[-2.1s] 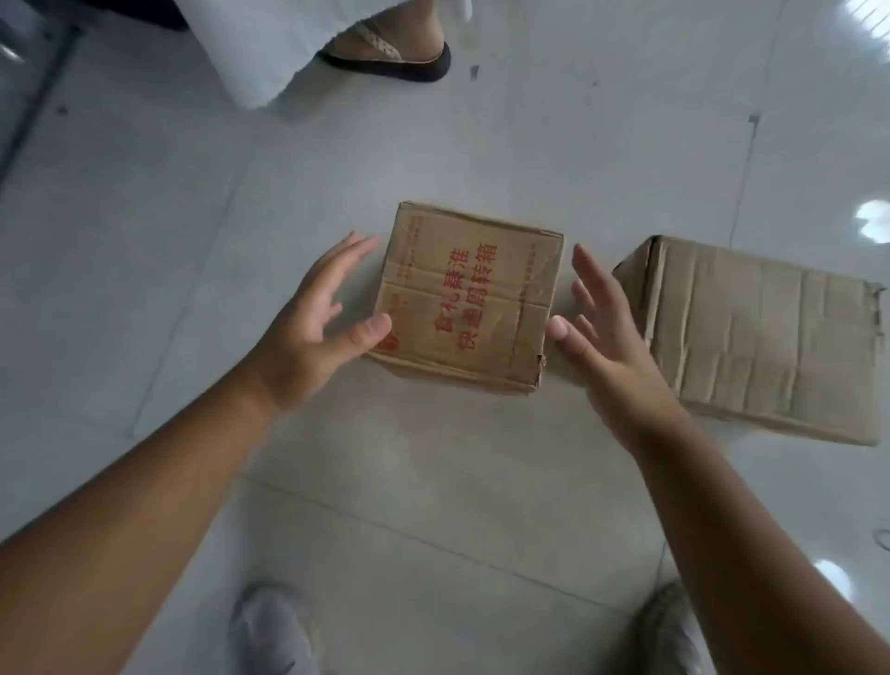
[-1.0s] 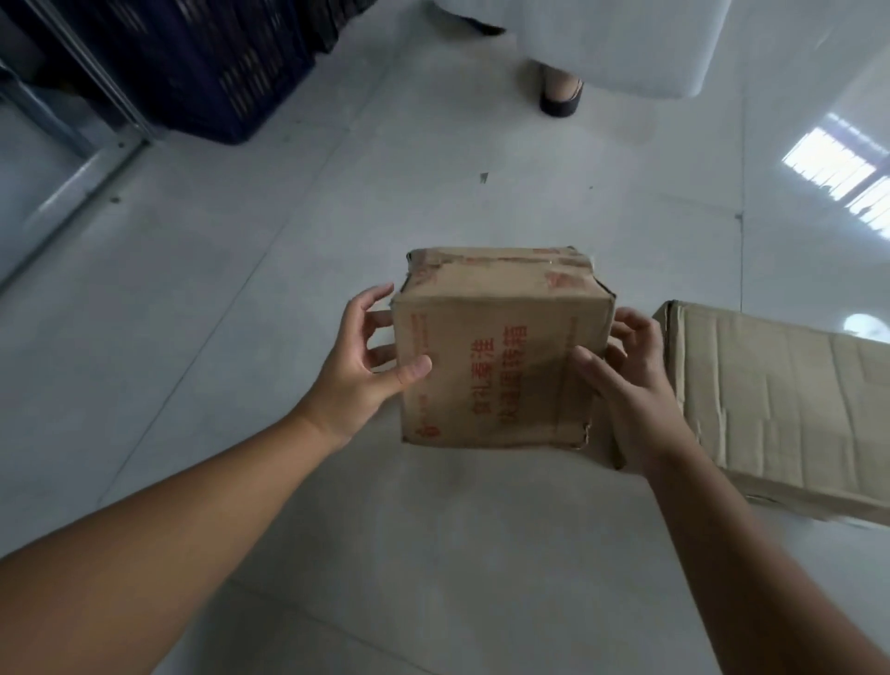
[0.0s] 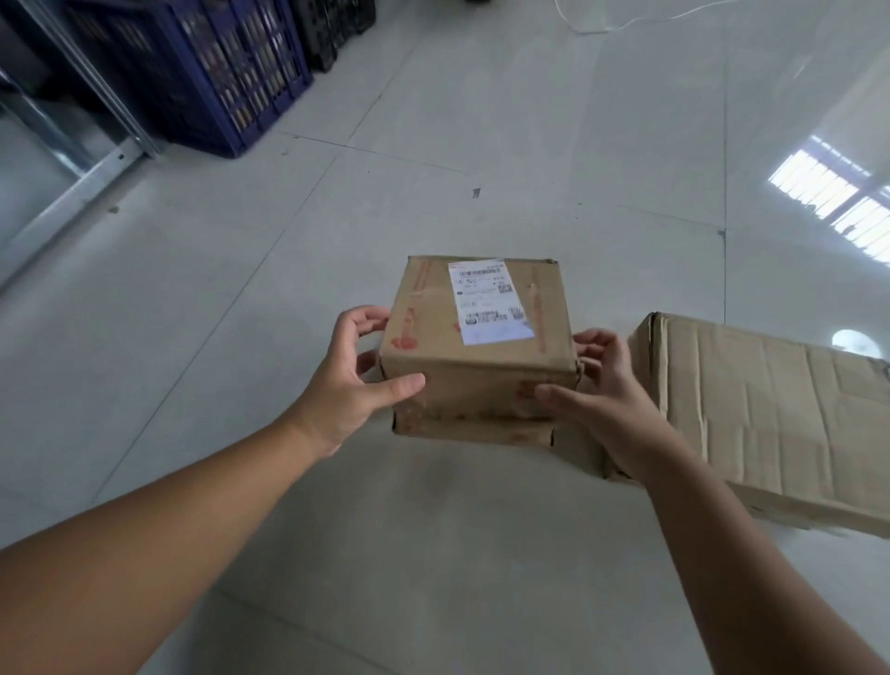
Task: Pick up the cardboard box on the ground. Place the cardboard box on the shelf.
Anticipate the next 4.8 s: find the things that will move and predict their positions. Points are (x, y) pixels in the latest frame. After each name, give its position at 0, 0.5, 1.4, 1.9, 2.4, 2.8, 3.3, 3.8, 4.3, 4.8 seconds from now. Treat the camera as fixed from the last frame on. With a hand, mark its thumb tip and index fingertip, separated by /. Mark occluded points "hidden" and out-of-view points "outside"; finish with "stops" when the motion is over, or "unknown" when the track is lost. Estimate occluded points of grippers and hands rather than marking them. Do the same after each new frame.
small cardboard box with red print: (478, 348) (477, 359) (479, 350) (497, 237) hidden hidden hidden hidden hidden hidden
left hand: (422, 389)/(394, 320) (433, 428)/(401, 328) (432, 422)/(402, 310) (432, 341)/(372, 190) unknown
right hand: (532, 397)/(567, 336) (525, 442)/(567, 336) (519, 427)/(571, 326) (580, 327)/(636, 179) unknown

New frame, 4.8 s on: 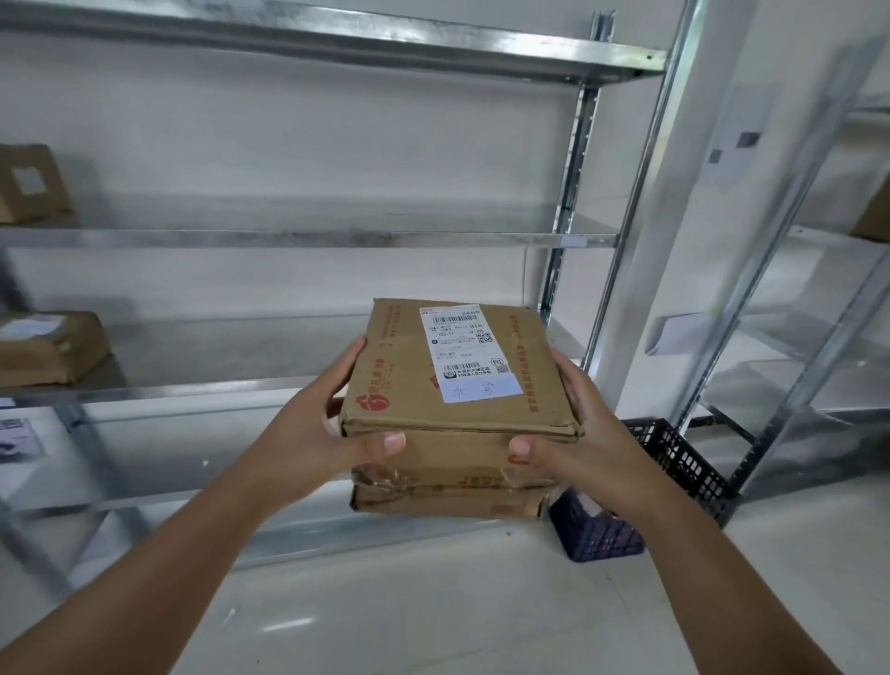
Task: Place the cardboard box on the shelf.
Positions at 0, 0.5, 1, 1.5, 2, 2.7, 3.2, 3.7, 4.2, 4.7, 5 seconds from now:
small cardboard box with red print: (456, 406) (456, 312) (507, 249) (510, 223) (503, 196) (483, 200) stops
left hand: (410, 448)/(372, 332) (414, 311)/(386, 235) (492, 230)/(469, 186) (500, 196)/(485, 164) (496, 168)/(490, 146) (475, 176)/(462, 159) (472, 181)/(458, 162) (474, 176)/(449, 150) (509, 158)/(487, 125) (533, 161)/(511, 124) (531, 156)/(509, 115)
right hand: (508, 456)/(536, 345) (500, 314)/(522, 254) (552, 234)/(560, 197) (547, 208)/(554, 180) (531, 183)/(550, 152) (505, 182)/(516, 158) (502, 188)/(509, 166) (509, 180)/(523, 158) (538, 158)/(547, 127) (584, 154)/(579, 122) (585, 153)/(585, 118)

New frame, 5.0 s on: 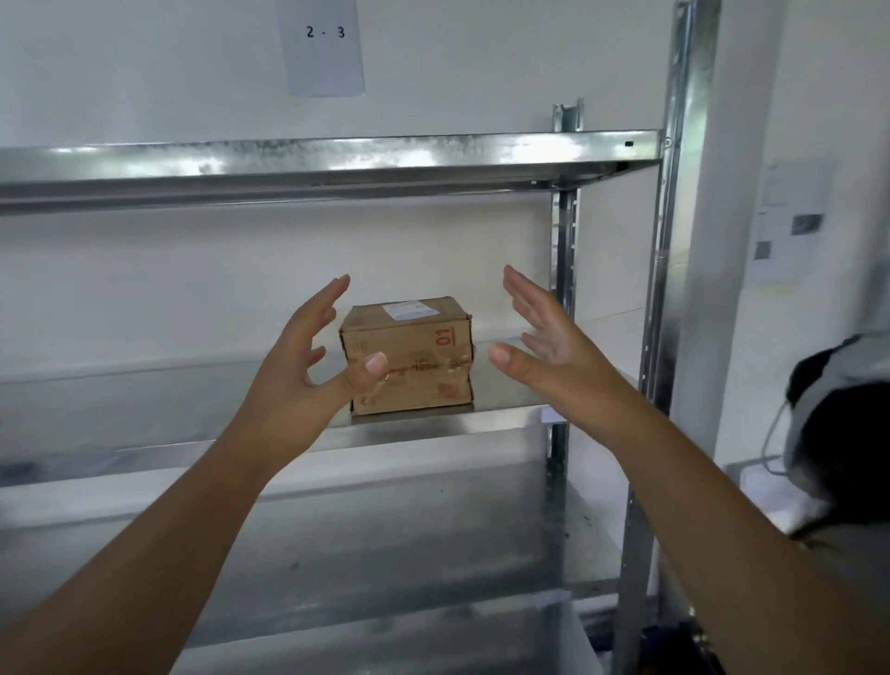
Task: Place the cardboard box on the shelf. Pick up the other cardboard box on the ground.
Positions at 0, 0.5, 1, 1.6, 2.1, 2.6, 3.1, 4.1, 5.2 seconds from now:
left hand: (382, 352)/(348, 271) (304, 420)/(281, 315) (286, 532)/(277, 393) outside unknown
right hand: (486, 348)/(499, 261) (403, 423)/(432, 311) (420, 532)/(460, 377) outside unknown

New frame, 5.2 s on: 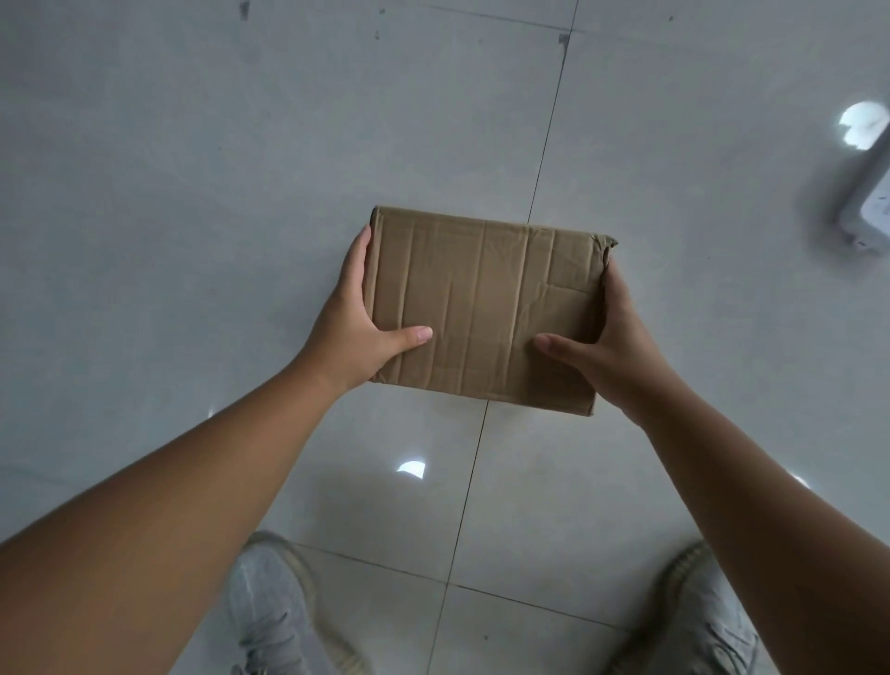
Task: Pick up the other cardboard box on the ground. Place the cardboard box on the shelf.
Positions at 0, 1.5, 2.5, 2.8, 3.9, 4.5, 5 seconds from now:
larger creased plain cardboard box: (487, 310) (503, 347) (488, 342) (509, 307) hidden hidden hidden
left hand: (429, 332)/(367, 227) (404, 417)/(358, 320) (418, 444)/(358, 323) (402, 469)/(307, 276) unknown
right hand: (533, 342)/(586, 253) (583, 432)/(654, 323) (557, 447)/(615, 329) (614, 460)/(715, 291) unknown

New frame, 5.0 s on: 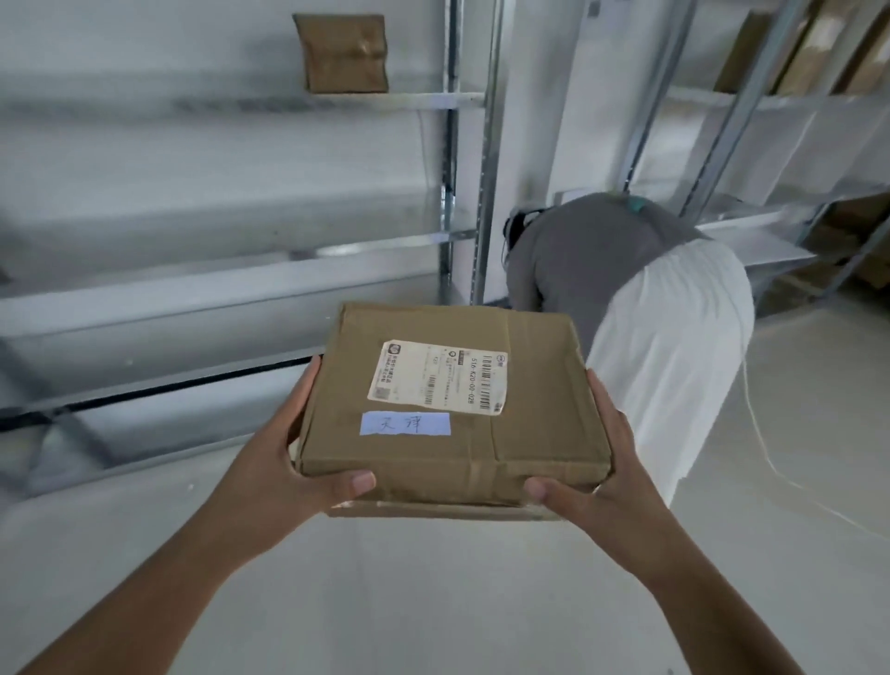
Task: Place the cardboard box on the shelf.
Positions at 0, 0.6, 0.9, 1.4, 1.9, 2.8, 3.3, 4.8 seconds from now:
larger creased plain cardboard box: (453, 409) (326, 265) (324, 225) (398, 188) (393, 166) (396, 163) (395, 164) (381, 192)
left hand: (373, 490)/(332, 351) (253, 312)/(217, 231) (257, 260)/(223, 190) (357, 210)/(309, 165) (360, 180)/(316, 149) (371, 175)/(346, 142) (376, 167)/(359, 147) (364, 200)/(350, 181)

